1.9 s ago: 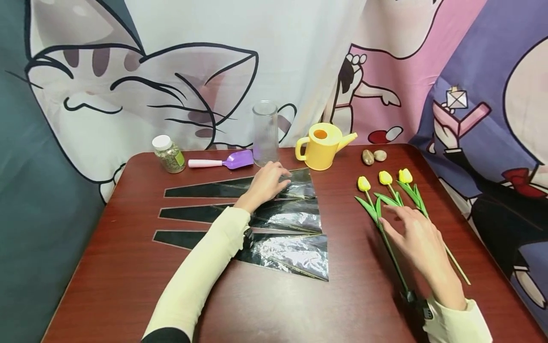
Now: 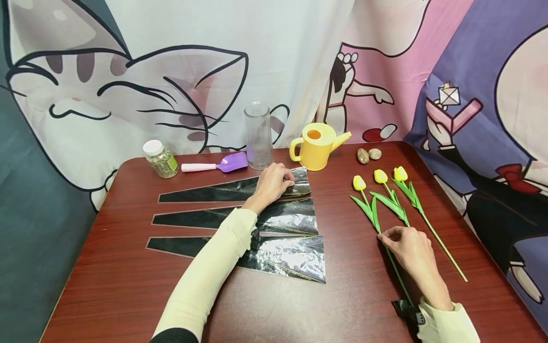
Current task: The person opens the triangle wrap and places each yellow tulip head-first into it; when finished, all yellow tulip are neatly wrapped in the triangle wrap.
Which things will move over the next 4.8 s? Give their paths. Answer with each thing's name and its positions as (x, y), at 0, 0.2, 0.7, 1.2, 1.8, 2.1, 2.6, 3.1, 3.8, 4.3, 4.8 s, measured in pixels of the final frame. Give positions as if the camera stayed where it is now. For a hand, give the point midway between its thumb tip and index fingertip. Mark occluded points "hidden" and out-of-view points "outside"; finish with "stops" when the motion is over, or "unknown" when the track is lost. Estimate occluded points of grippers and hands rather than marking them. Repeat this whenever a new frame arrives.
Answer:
yellow tulip: (380, 234) (380, 234) (379, 225) (372, 180) (376, 169) (372, 168) (347, 173) (325, 179) (316, 183) (311, 185) (311, 185)
right hand: (383, 239) (383, 236) (382, 225) (374, 179) (375, 166) (369, 166) (343, 173) (320, 179) (312, 185) (322, 176) (349, 174)

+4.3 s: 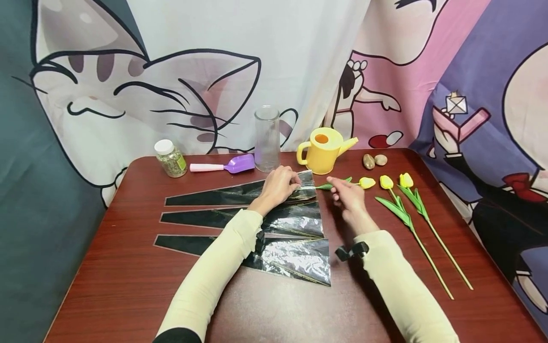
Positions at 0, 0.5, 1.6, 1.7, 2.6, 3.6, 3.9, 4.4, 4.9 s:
yellow tulip: (319, 188) (319, 188) (317, 187) (314, 187) (283, 189) (283, 190) (283, 190) (283, 189) (277, 190)
right hand: (329, 179) (356, 178) (351, 187) (348, 187) (317, 185) (339, 179) (341, 186) (340, 186) (334, 186)

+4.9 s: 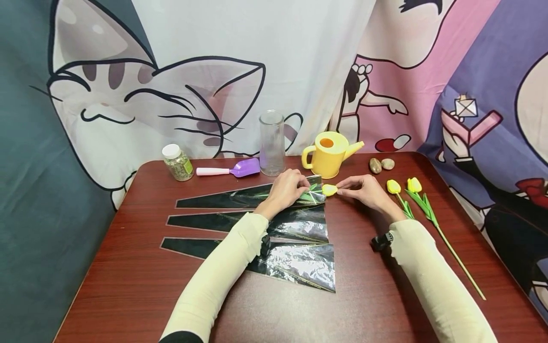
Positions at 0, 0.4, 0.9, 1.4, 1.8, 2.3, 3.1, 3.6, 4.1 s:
yellow tulip: (282, 193) (271, 193) (267, 195) stops
left hand: (309, 189) (310, 189) (309, 189) (310, 186) (311, 193) (313, 225) stops
right hand: (339, 190) (328, 191) (324, 191) (328, 190) (349, 187) (403, 198) (432, 239) (430, 242) (430, 244)

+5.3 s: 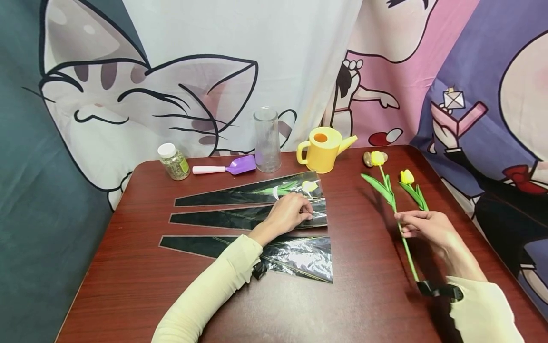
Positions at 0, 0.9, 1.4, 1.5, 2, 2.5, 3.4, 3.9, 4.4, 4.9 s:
yellow tulip: (396, 213) (385, 196) (378, 198) (370, 200) (341, 206) (332, 210) (331, 210) (331, 210) (332, 210) (325, 212)
right hand: (398, 217) (385, 195) (375, 198) (368, 200) (339, 207) (330, 212) (370, 197) (371, 209) (372, 208) (366, 212)

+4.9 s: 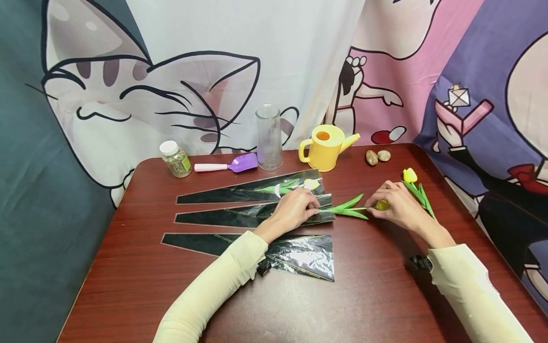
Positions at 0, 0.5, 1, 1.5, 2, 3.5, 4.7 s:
yellow tulip: (327, 211) (303, 214) (294, 215) (292, 214) (291, 216) (273, 216) (267, 215)
right hand: (369, 211) (343, 213) (333, 211) (333, 211) (357, 205) (338, 211) (356, 203)

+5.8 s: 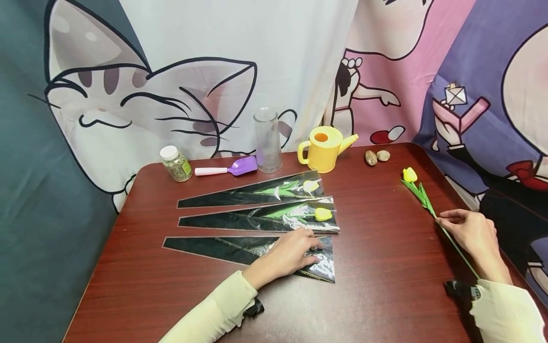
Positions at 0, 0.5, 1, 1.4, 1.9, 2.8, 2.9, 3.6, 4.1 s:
yellow tulip: (438, 220) (438, 220) (435, 219) (425, 219) (406, 222) (398, 226) (399, 226) (371, 239) (346, 242)
left hand: (322, 255) (320, 256) (321, 255) (322, 254) (321, 251) (322, 246) (322, 246) (325, 244) (327, 243)
right hand: (441, 218) (440, 219) (439, 219) (427, 219) (410, 221) (401, 228) (400, 229) (371, 242) (347, 247)

